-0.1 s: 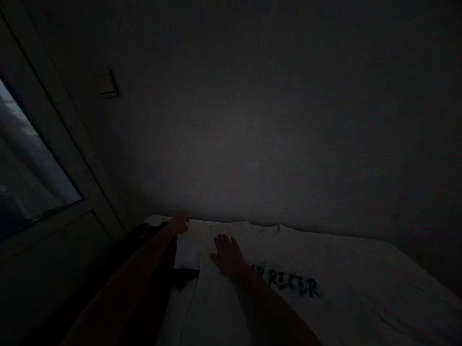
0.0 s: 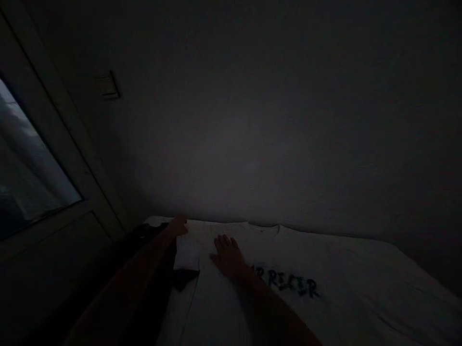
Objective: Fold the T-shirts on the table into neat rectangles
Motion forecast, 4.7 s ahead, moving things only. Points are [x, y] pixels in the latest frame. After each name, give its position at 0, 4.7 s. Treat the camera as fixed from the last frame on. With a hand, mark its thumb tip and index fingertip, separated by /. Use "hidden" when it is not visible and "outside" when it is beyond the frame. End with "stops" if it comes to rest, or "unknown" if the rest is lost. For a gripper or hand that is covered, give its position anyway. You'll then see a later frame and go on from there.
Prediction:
white T-shirt with dark lettering: [267, 293] outside
left hand: [187, 228]/[186, 223] outside
right hand: [210, 255]/[213, 240] [276, 264]/[276, 254]

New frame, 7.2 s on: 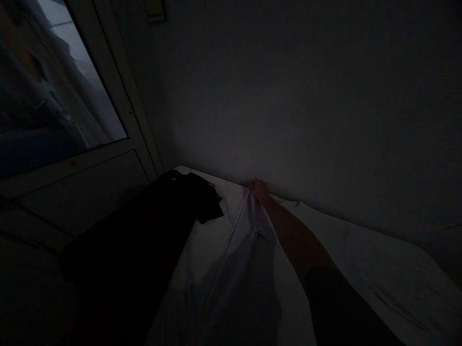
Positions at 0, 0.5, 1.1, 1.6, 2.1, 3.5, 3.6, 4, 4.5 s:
white T-shirt with dark lettering: [278, 279] [285, 302] [290, 317] [285, 305] [274, 273] [272, 252] [272, 251] [271, 254] [272, 261]

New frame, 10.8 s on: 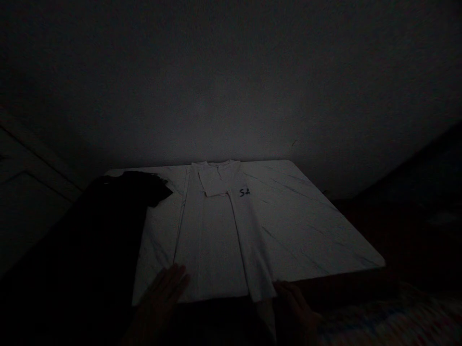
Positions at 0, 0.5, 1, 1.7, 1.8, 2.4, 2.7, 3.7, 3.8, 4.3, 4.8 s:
white T-shirt with dark lettering: [218, 231] [218, 230] [215, 212] [216, 202] [216, 202] [217, 201] [217, 201] [221, 198] [221, 198] [220, 198] [217, 199]
left hand: [171, 299]/[190, 281] [227, 235]/[234, 221] [220, 181]/[222, 177] [203, 170]/[204, 172] [202, 169]/[202, 169] [201, 173]/[203, 167] [214, 185]/[216, 176] [214, 190]/[214, 179] [214, 190]/[214, 179] [213, 191]/[211, 179] [240, 161]/[238, 161]
right hand: [281, 298]/[271, 285] [259, 254]/[252, 237] [247, 213]/[244, 203] [227, 164]/[227, 166] [227, 165]/[228, 166] [226, 164]/[226, 165] [237, 164]/[232, 161] [232, 162]/[237, 164] [232, 162]/[237, 164] [240, 164]/[240, 167] [242, 173]/[242, 177]

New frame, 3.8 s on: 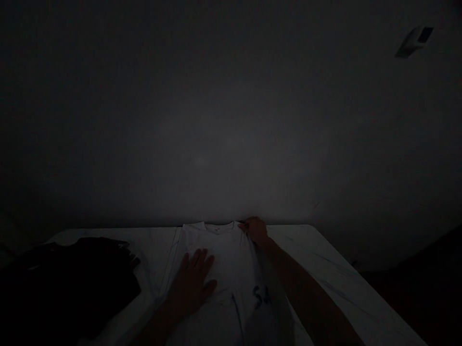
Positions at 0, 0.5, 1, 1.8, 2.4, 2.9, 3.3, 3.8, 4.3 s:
white T-shirt with dark lettering: [222, 293] [221, 295] [216, 296] [217, 292] [217, 292] [217, 298] [222, 318] outside outside
left hand: [213, 281]/[214, 257] [212, 281]/[210, 255] [250, 225]/[248, 225] [250, 224]/[251, 220] [248, 231]/[252, 227] [252, 244]/[252, 232] [217, 280]/[224, 260] outside outside
right hand: [239, 225]/[245, 227] [251, 232]/[251, 234] [255, 250]/[255, 253] [261, 252]/[258, 255] [259, 249]/[259, 254] [259, 250]/[259, 255] [259, 251]/[260, 255] [254, 270]/[254, 254] outside/[260, 315]

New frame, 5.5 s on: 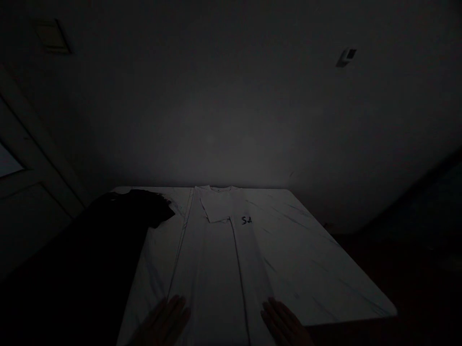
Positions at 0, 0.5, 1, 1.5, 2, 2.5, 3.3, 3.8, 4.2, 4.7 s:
white T-shirt with dark lettering: [218, 259] [221, 256] [224, 252] [221, 245] [219, 243] [220, 241] [221, 243] [220, 239] stops

